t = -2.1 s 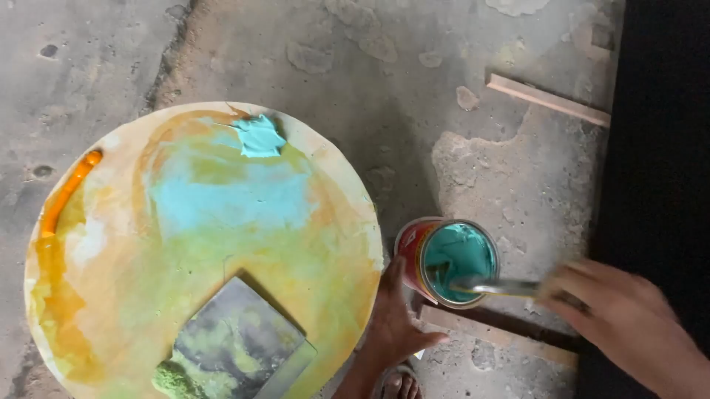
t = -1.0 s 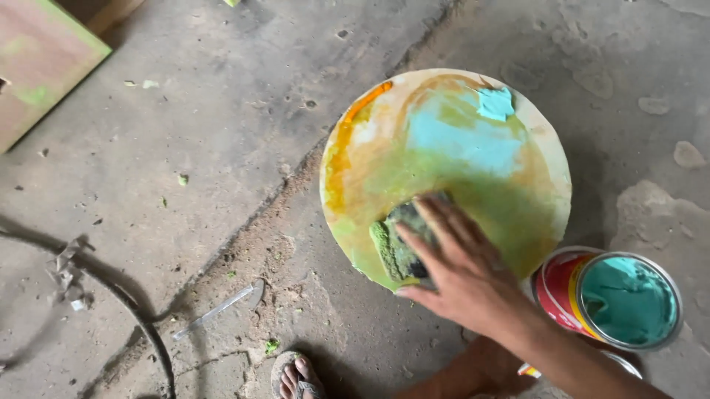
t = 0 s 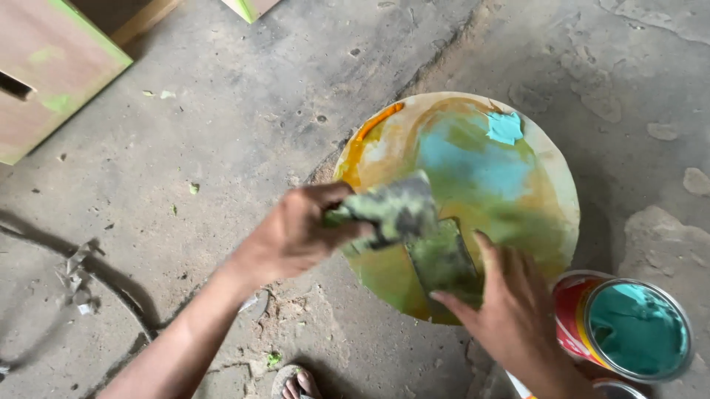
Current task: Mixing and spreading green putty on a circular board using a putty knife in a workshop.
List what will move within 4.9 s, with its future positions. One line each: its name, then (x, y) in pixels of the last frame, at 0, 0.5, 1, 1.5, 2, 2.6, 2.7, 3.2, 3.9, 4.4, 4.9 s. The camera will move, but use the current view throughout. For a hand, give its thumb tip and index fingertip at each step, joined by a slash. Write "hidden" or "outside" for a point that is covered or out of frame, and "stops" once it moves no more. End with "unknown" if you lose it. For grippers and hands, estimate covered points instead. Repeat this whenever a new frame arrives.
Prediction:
dark metal putty scraper with green-crusted grip: (386, 213) (332, 184) (349, 161) (376, 188) (384, 218) (393, 260) (396, 265) (359, 242) (90, 237) (158, 236) (209, 214)
pale green-stained putty scraper: (444, 264) (453, 272) (472, 210) (479, 221) (476, 243) (461, 259) (459, 265) (455, 249) (286, 238) (261, 225) (318, 186)
left hand: (372, 227)/(364, 237) (297, 195)/(275, 220) (304, 176)/(325, 147) (397, 242)/(387, 186) (400, 256)/(406, 228) (396, 275)/(398, 278) (392, 278)/(382, 293) (352, 299)/(377, 247) (38, 269)/(46, 290) (134, 239)/(133, 248) (155, 227)/(135, 177)
right hand: (432, 294)/(481, 232) (432, 286)/(419, 228) (526, 185)/(519, 164) (533, 204)/(533, 178) (525, 220)/(520, 200) (499, 243)/(490, 225) (493, 249)/(485, 229) (495, 230)/(479, 207) (291, 227)/(290, 225) (274, 200)/(272, 206) (345, 174)/(339, 169)

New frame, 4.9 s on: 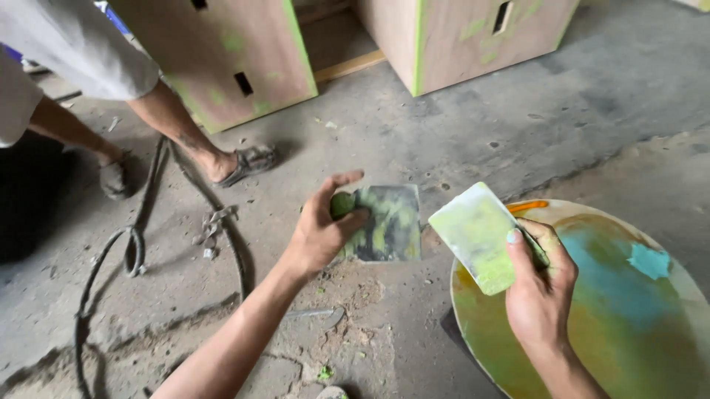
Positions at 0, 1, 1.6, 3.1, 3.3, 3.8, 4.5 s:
dark metal putty scraper with green-crusted grip: (382, 223) (625, 260) (520, 295) (464, 291) (465, 286) (472, 289) (461, 321)
pale green-stained putty scraper: (479, 236) (443, 197) (501, 217) (388, 282) (365, 268) (357, 254) (405, 279)
left hand: (365, 216)/(361, 179) (457, 220)/(419, 163) (500, 263)/(500, 229) (384, 292)/(404, 282) (356, 284)/(352, 279) (361, 247)/(399, 237) (424, 296)/(428, 296)
right hand: (515, 236)/(507, 230) (678, 250)/(681, 232) (544, 262)/(586, 246) (476, 262)/(489, 274) (476, 259)/(492, 242) (485, 261)/(515, 234) (464, 287)/(482, 259)

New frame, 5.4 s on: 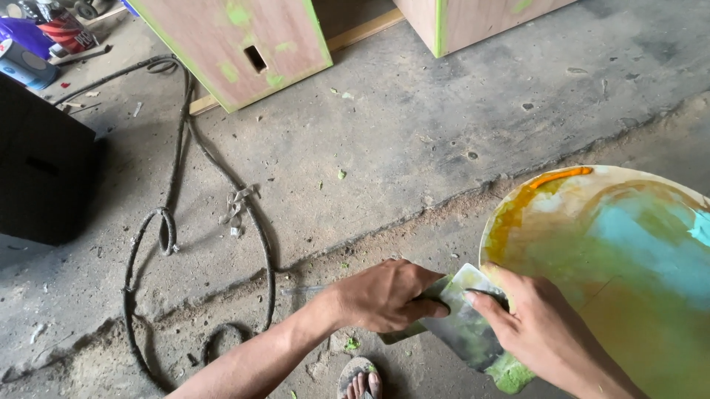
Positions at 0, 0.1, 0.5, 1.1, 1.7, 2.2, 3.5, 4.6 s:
dark metal putty scraper with green-crusted grip: (472, 325) (469, 327) (476, 331) (497, 270) (458, 305) (469, 303) (467, 342) (634, 396)
pale green-stained putty scraper: (415, 314) (411, 319) (394, 319) (397, 258) (408, 263) (398, 258) (270, 241) (430, 235)
left hand: (443, 310)/(445, 310) (439, 314)/(442, 316) (422, 324)/(446, 308) (405, 258)/(397, 252) (416, 263)/(396, 259) (410, 254)/(391, 253) (270, 231)/(268, 243) (480, 204)/(462, 223)
right hand: (472, 297)/(479, 279) (467, 300)/(473, 287) (473, 309)/(475, 267) (519, 257)/(547, 243) (465, 292)/(482, 269) (480, 277)/(505, 246) (472, 323)/(479, 312) (654, 377)/(659, 358)

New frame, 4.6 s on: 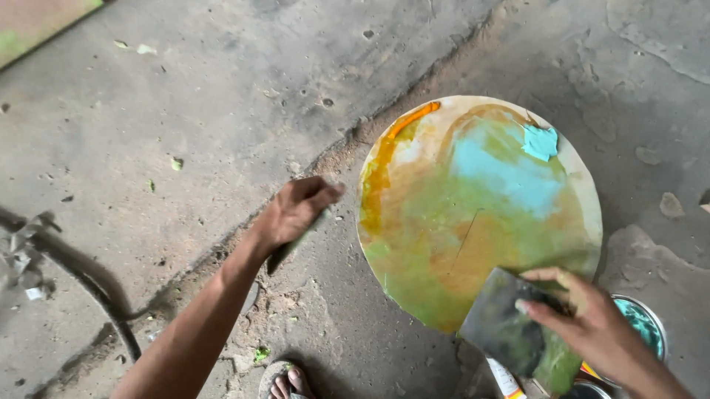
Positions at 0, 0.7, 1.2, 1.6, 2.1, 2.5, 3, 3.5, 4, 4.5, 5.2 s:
dark metal putty scraper with green-crusted grip: (513, 327) (556, 319) (508, 256) (489, 226) (442, 212) (525, 314) (428, 259) (441, 308) (401, 279) (405, 282) (567, 308)
pale green-stained putty scraper: (295, 242) (331, 240) (331, 234) (330, 232) (329, 236) (328, 239) (330, 246) (322, 244) (323, 243) (329, 245) (315, 244)
left hand: (340, 187)/(328, 212) (378, 194)/(366, 157) (372, 192)/(365, 153) (370, 190)/(364, 157) (371, 190)/(363, 155) (371, 190)/(363, 157) (370, 193)/(362, 159) (360, 186)/(347, 215) (355, 185)/(346, 214) (359, 182)/(354, 213) (359, 189)/(352, 221)
right hand: (524, 307)/(522, 281) (568, 296)/(566, 275) (512, 233)/(511, 217) (482, 201)/(479, 193) (430, 193)/(422, 183) (532, 288)/(525, 270) (428, 237)/(424, 223) (449, 291)/(445, 270) (403, 251)/(398, 235) (405, 256)/(400, 240) (576, 282)/(571, 261)

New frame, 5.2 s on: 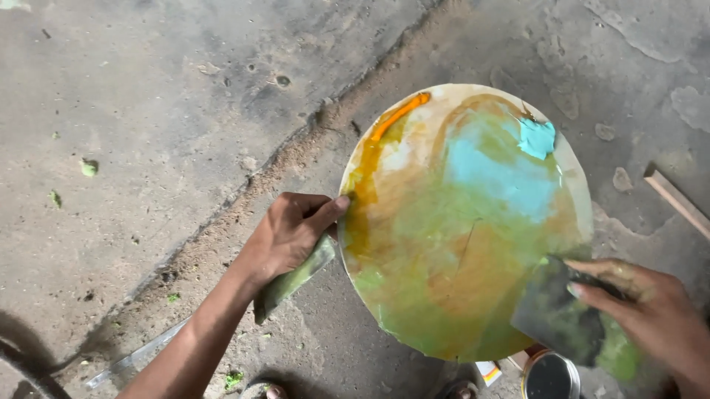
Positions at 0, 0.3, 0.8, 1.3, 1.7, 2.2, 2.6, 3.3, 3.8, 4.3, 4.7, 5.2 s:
dark metal putty scraper with green-crusted grip: (566, 316) (545, 276) (583, 249) (609, 199) (599, 219) (568, 221) (542, 211) (508, 191) (473, 169) (593, 244) (576, 218) (541, 201)
pale green-stained putty scraper: (295, 278) (295, 278) (312, 304) stops
left hand: (345, 206)/(337, 242) (345, 206)/(336, 241) (386, 244)/(351, 179) (382, 237)/(354, 182) (382, 241)/(352, 178) (381, 240)/(363, 186) (376, 247)/(356, 186) (374, 246)/(346, 180) (375, 251)/(342, 183) (378, 254)/(356, 204) (379, 252)/(353, 194) (376, 254)/(350, 199)
right hand: (576, 290)/(568, 264) (552, 254)/(548, 232) (592, 224)/(590, 202) (600, 177)/(585, 159) (595, 203)/(579, 179) (564, 201)/(556, 176) (540, 187)/(532, 165) (498, 163)/(492, 144) (471, 144)/(464, 122) (599, 222)/(596, 197) (576, 194)/(568, 169) (541, 175)/(536, 152)

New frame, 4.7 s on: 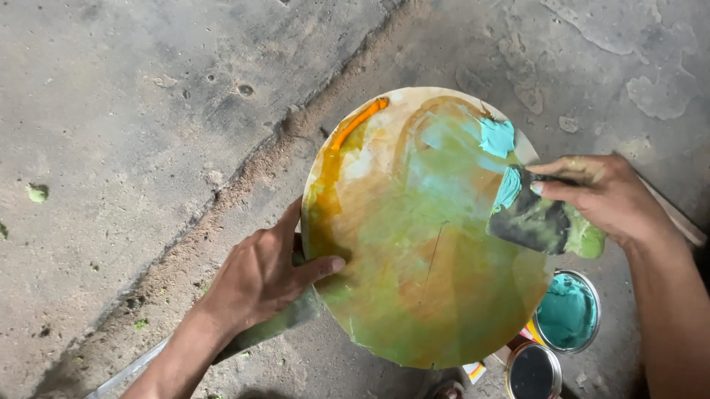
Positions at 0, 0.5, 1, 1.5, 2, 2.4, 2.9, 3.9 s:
dark metal putty scraper with green-crusted grip: (538, 216) (503, 202) (439, 167) (559, 269) (521, 250) (495, 232) (453, 204) outside
pale green-stained putty scraper: (272, 325) (273, 322) (276, 321) (270, 323) (272, 321) (270, 322) (274, 322) outside
left hand: (341, 267)/(315, 207) (337, 270)/(312, 212) (330, 265)/(306, 211) (337, 266)/(314, 215) (338, 265)/(313, 221) (338, 269)/(316, 219) (334, 268)/(311, 210) outside
right hand: (536, 192)/(527, 168) (501, 176)/(495, 153) (440, 141)/(437, 120) (559, 243)/(552, 223) (520, 225)/(513, 204) (495, 208)/(487, 185) (447, 175)/(441, 157) outside

